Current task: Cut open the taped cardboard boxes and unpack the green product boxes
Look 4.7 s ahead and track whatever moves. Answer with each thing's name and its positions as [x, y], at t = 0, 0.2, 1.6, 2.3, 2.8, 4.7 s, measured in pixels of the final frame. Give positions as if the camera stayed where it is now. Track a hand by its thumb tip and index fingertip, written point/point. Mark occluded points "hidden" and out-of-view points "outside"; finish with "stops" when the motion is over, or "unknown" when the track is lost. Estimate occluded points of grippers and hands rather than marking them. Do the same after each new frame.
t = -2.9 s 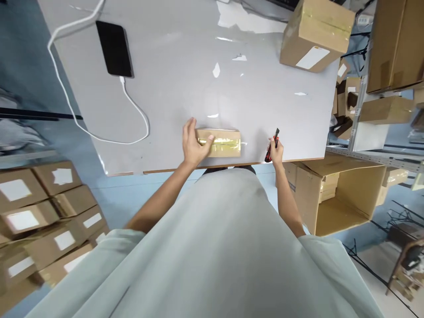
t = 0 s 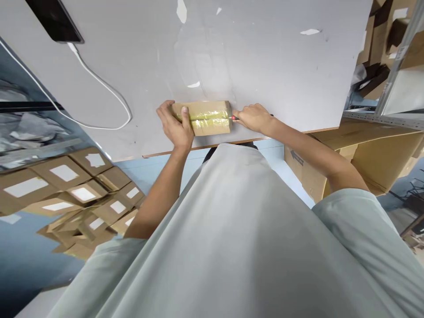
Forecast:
small taped cardboard box: [204, 118] [203, 119] [219, 119] stops
red and black utility knife: [242, 118] [243, 119] [246, 118] [212, 137] [208, 139] [208, 147]
left hand: [183, 108]/[173, 97] [182, 110]/[185, 101] [191, 111]/[197, 107] [198, 116]/[198, 112] [198, 116]/[197, 111] [192, 114]/[196, 114]
right hand: [231, 121]/[237, 118] [231, 121]/[236, 119] [229, 125]/[239, 111] [205, 142]/[210, 132] [200, 144]/[205, 133] [214, 160]/[213, 151]

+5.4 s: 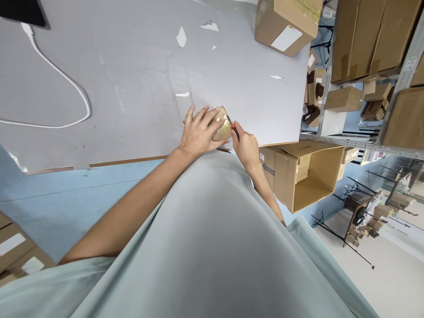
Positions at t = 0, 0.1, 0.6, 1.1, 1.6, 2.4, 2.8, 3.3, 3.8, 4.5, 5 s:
small taped cardboard box: [216, 125] [217, 125] [216, 125] [218, 124] [221, 129] [217, 128] [193, 134] [202, 127] stops
red and black utility knife: [234, 128] [234, 128] [233, 126] [234, 125] [240, 137] [248, 141] [225, 137] [238, 122] [200, 130] [222, 126] [236, 123]
left hand: [228, 140]/[228, 120] [228, 140]/[228, 119] [226, 137]/[226, 119] [228, 140]/[229, 120] [229, 143]/[234, 129] [223, 143]/[221, 113] [183, 151]/[164, 114] [192, 146]/[170, 109] [198, 147]/[183, 111] [197, 146]/[181, 109] [196, 145]/[178, 112]
right hand: [234, 132]/[234, 122] [232, 132]/[233, 121] [227, 131]/[234, 121] [236, 136]/[236, 128] [241, 139]/[239, 137] [245, 143]/[244, 139] [218, 127]/[221, 133] [230, 118]/[233, 125] [194, 134]/[199, 130] unknown

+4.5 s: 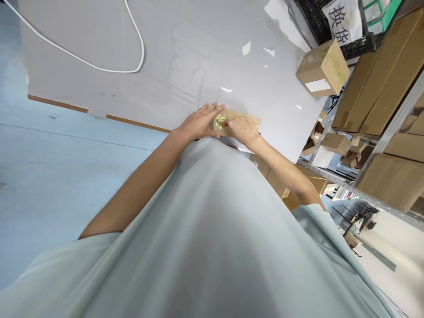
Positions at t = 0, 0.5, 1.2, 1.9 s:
small taped cardboard box: [235, 123] [234, 124] [235, 125] [244, 123]
red and black utility knife: [251, 131] [262, 132] [275, 136] [266, 131]
left hand: [223, 140]/[223, 105] [223, 138]/[219, 105] [247, 141]/[252, 112] [243, 119]/[239, 101]

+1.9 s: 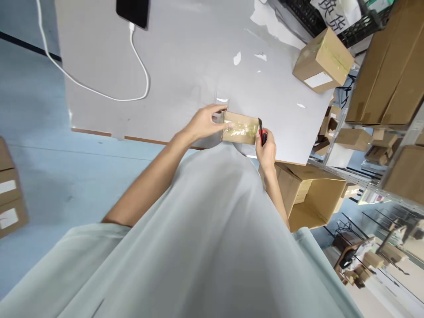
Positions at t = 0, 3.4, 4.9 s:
small taped cardboard box: [238, 128] [235, 129] [245, 135]
red and black utility knife: [262, 134] [225, 145] [259, 143]
left hand: [235, 125]/[231, 108] [223, 113]/[225, 114] [249, 150]/[251, 137]
right hand: [258, 135]/[260, 128] [225, 154]/[222, 149] [256, 151]/[253, 146]

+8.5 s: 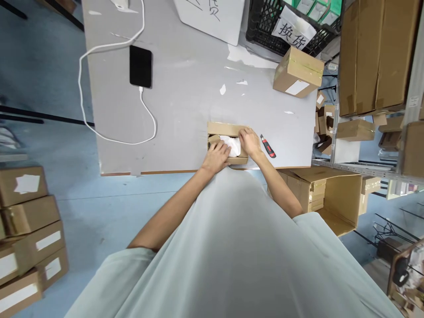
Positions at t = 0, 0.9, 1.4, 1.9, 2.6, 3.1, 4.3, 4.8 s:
small taped cardboard box: [228, 144] [228, 147] [232, 145] [239, 144] stops
green product box: hidden hidden [243, 151] [231, 147] [230, 146] [229, 149] [230, 142] [273, 140]
white packing paper: [230, 145] [226, 146] [235, 145] [250, 145] [255, 142] [254, 142] hidden [210, 123]
small cardboard scrap: [214, 139] [189, 132] stops
left hand: [228, 162]/[233, 151] [224, 155]/[227, 145] [229, 153]/[229, 151] [227, 153]/[232, 145] [225, 153]/[230, 139] [221, 157]/[227, 142] [224, 146]/[218, 133] [195, 134]/[183, 128]
right hand: [241, 135]/[237, 136] [230, 152]/[225, 147] [240, 157]/[242, 143] [251, 148]/[252, 143] [259, 139]/[258, 141] [257, 140]/[258, 138] [239, 164]/[236, 140] [271, 156]/[268, 148]

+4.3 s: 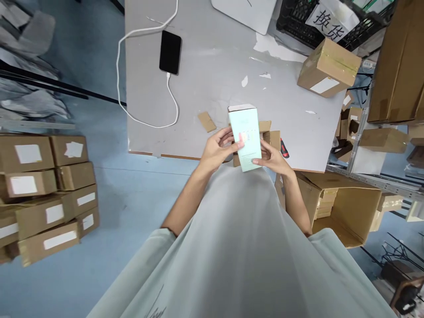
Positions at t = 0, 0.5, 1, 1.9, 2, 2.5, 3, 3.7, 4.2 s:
small taped cardboard box: [260, 144] [260, 144] [260, 144] [230, 123] [225, 117] [220, 122] [207, 112] stops
green product box: [246, 138] [290, 141] [290, 143] [263, 121] [259, 114] [256, 101] [250, 93] [249, 107] [259, 91]
small cardboard scrap: [207, 121] [210, 122] [214, 125] [222, 130] [220, 116] [225, 118] hidden hidden hidden
left hand: [240, 142]/[236, 127] [213, 125]/[203, 118] [219, 128]/[216, 129] [214, 130]/[219, 123] [209, 121]/[213, 118] [227, 115]/[222, 112] [244, 128]/[237, 101] [232, 131]/[232, 112] [244, 125]/[233, 109]
right hand: [253, 162]/[252, 136] [286, 158]/[283, 149] [287, 158]/[285, 149] [260, 136]/[263, 124] [257, 130]/[261, 117] [254, 124]/[254, 103] [247, 124]/[260, 92] [267, 75]/[292, 37] [279, 67]/[299, 38]

